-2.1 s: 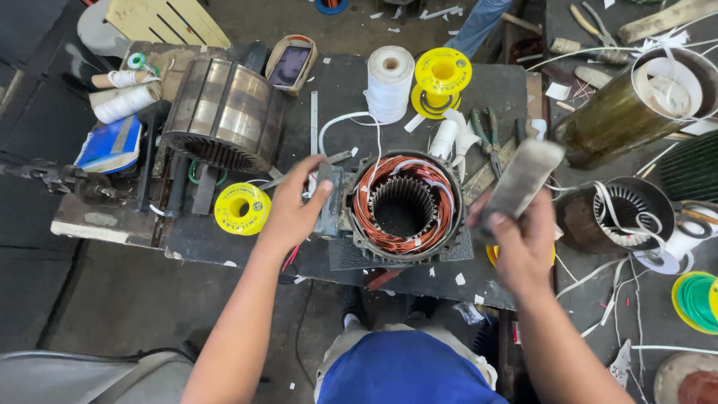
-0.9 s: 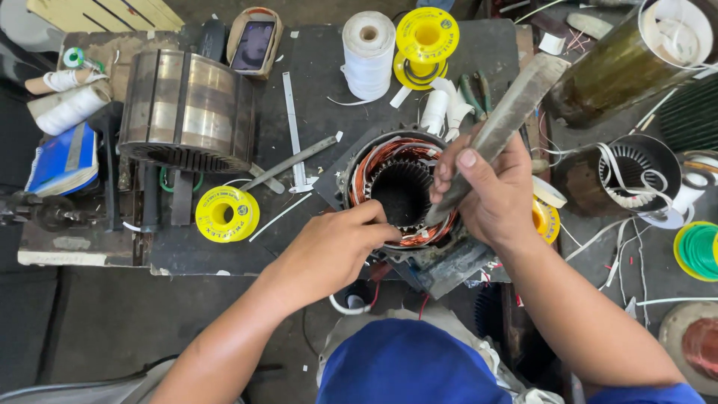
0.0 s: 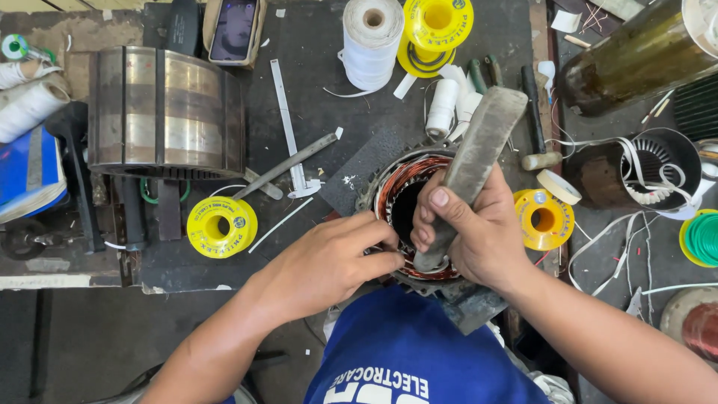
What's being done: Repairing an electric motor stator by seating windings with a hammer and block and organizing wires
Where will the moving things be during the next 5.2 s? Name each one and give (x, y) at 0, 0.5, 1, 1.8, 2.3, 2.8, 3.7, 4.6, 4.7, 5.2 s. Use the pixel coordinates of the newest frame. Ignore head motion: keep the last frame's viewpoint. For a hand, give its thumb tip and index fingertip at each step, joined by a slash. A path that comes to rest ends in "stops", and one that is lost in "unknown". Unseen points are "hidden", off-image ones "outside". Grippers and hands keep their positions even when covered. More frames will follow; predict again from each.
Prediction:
long gray block: (471, 174) (469, 178) (468, 173) (482, 213) (488, 184) (451, 210) (507, 217) (574, 157) (552, 158) (540, 266)
left hand: (390, 260)/(395, 267) (386, 268)/(397, 269) (397, 264)/(393, 270) (386, 249)/(383, 264) (372, 278)/(381, 271) (379, 270)/(376, 277) (396, 265)/(387, 266) (425, 280)/(423, 259) (427, 280)/(429, 260) (415, 280)/(422, 278)
right hand: (434, 189)/(448, 179) (432, 197)/(445, 185) (433, 185)/(449, 176) (421, 247)/(429, 232) (437, 215)/(443, 197) (391, 241)/(391, 244) (445, 250)/(450, 228) (500, 209)/(514, 195) (486, 207)/(500, 196) (457, 267)/(483, 265)

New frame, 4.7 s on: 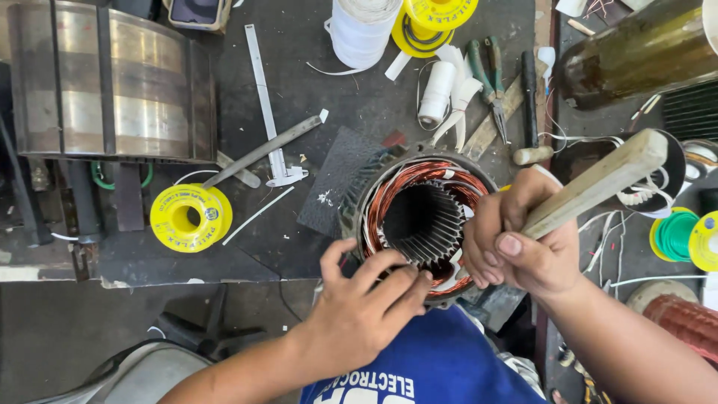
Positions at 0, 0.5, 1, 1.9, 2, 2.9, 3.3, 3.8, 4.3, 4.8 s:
motor stator with copper windings: (426, 227) (420, 225) (433, 234) (440, 246) (439, 242) (442, 242) (438, 237) (438, 239) (437, 242) (441, 249)
long gray block: (583, 193) (562, 318) outside (692, 265) (685, 261) (684, 257) (676, 257) (678, 267) (664, 265) (647, 249)
left hand: (424, 302)/(426, 279) (411, 302)/(417, 297) (433, 316)/(448, 293) (390, 247)/(384, 197) (390, 238)/(391, 185) (396, 215)/(441, 172) (402, 205)/(461, 170) (392, 213)/(453, 167) (467, 245)/(492, 189) (447, 214)/(463, 181)
right hand: (503, 243)/(516, 225) (467, 310)/(492, 301) (662, 266)/(667, 255) (640, 270)/(640, 265) (630, 264)/(633, 261) (640, 259)/(633, 261) (632, 260)/(621, 262) (637, 267)/(625, 273) (618, 265)/(614, 268) (595, 251)/(601, 250)

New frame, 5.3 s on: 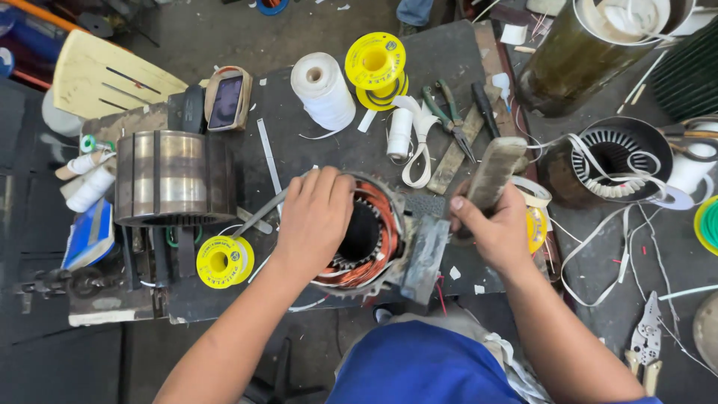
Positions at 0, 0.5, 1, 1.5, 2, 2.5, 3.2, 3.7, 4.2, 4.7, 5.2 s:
motor stator with copper windings: (356, 235) (365, 229) (349, 240) (340, 245) (336, 245) (335, 243) (340, 242) (345, 241) (346, 239) (356, 235) (346, 238)
long gray block: (488, 182) (468, 175) (433, 174) hidden hidden hidden hidden hidden hidden hidden hidden
left hand: (351, 190)/(346, 190) (368, 190)/(367, 185) (347, 198)/(343, 190) (356, 201)/(362, 166) (348, 199)/(358, 170) (352, 197)/(349, 188) (351, 192)/(350, 196) (351, 197)/(355, 195) (358, 208)/(363, 204) (363, 204)/(370, 197) (360, 192)/(356, 176)
right hand: (451, 198)/(455, 203) (438, 207)/(448, 188) (420, 193)/(425, 183) (384, 205)/(387, 202) (386, 205)/(390, 204) (373, 202)/(382, 197) (380, 203)/(383, 202) (381, 221)/(370, 183) (388, 210)/(374, 182) (414, 207)/(409, 201) (375, 209)/(371, 178)

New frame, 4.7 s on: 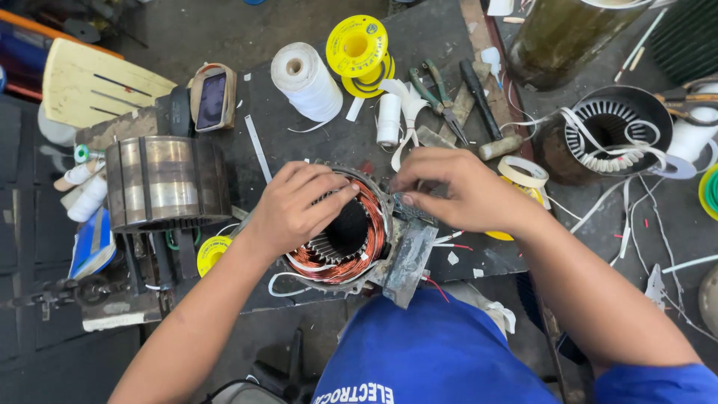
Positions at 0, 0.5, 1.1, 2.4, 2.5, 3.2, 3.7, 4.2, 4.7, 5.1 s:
motor stator with copper windings: (342, 231) (334, 234) (325, 236) (313, 239) (315, 237) (334, 232) (333, 225) stops
white-sleeved red lead wire: (271, 287) (271, 287) (271, 287) (373, 290) (379, 286) (389, 287) (376, 280) (370, 267) (365, 265) (371, 255)
left hand: (348, 198)/(355, 190) (346, 186)/(340, 169) (278, 264)/(264, 228) (293, 316)/(290, 312) (293, 309)/(287, 311) (300, 297)/(299, 298) (330, 319)/(331, 307) (332, 301)/(324, 322) (319, 296)/(320, 324) (334, 282)/(322, 301)
right hand: (400, 198)/(394, 192) (363, 201)/(357, 170) (481, 172)/(480, 161) (433, 279)/(407, 264) (446, 266)/(417, 226) (445, 256)/(424, 251) (418, 256)/(400, 249) (395, 233)/(388, 233) (368, 250)/(366, 246) (362, 264)/(363, 256)

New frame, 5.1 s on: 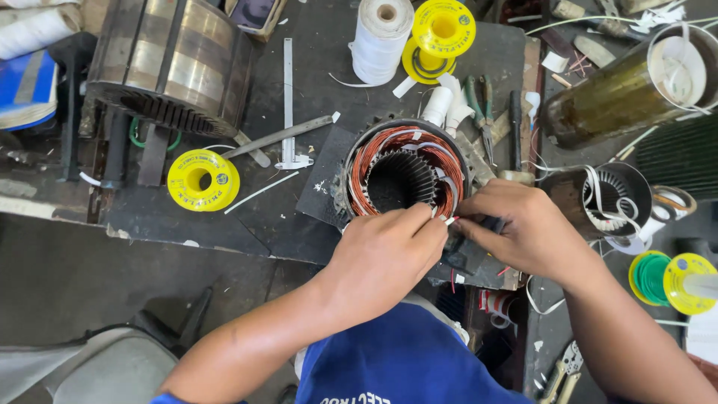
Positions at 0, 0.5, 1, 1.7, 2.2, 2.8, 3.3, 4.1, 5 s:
white-sleeved red lead wire: (448, 222) (448, 220) (447, 224) (445, 227) (456, 214) (456, 219) (456, 223) (353, 219) hidden
left hand: (438, 232)/(422, 247) (430, 222)/(430, 225) (442, 238)/(441, 225) (434, 235)/(439, 226) (462, 197)/(462, 201) (454, 225)/(459, 219) (441, 243)/(464, 210) (460, 223)/(452, 228) (454, 227)/(454, 230)
right hand: (453, 226)/(453, 219) (458, 219)/(460, 210) (458, 244)/(464, 231) (453, 239)/(466, 242) (447, 228)/(460, 228) (442, 241)/(463, 241) (443, 247)/(459, 242) (446, 269)/(451, 272) (438, 272)/(446, 269)

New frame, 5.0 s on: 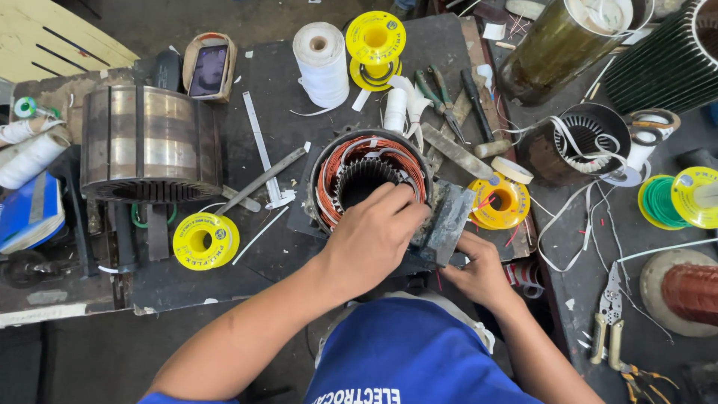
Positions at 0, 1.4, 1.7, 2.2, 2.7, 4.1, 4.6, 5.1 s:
left hand: (417, 216)/(420, 219) (405, 227)/(415, 218) (400, 242)/(412, 214) (412, 241)/(423, 214) (414, 237)/(414, 220) (403, 229)/(409, 225) stops
right hand: (435, 261)/(441, 256) (447, 261)/(449, 255) (452, 257)/(452, 253) (454, 239)/(450, 235) (458, 238)/(455, 232) (430, 204)/(428, 193) (436, 225)/(417, 195) (438, 237)/(416, 194)

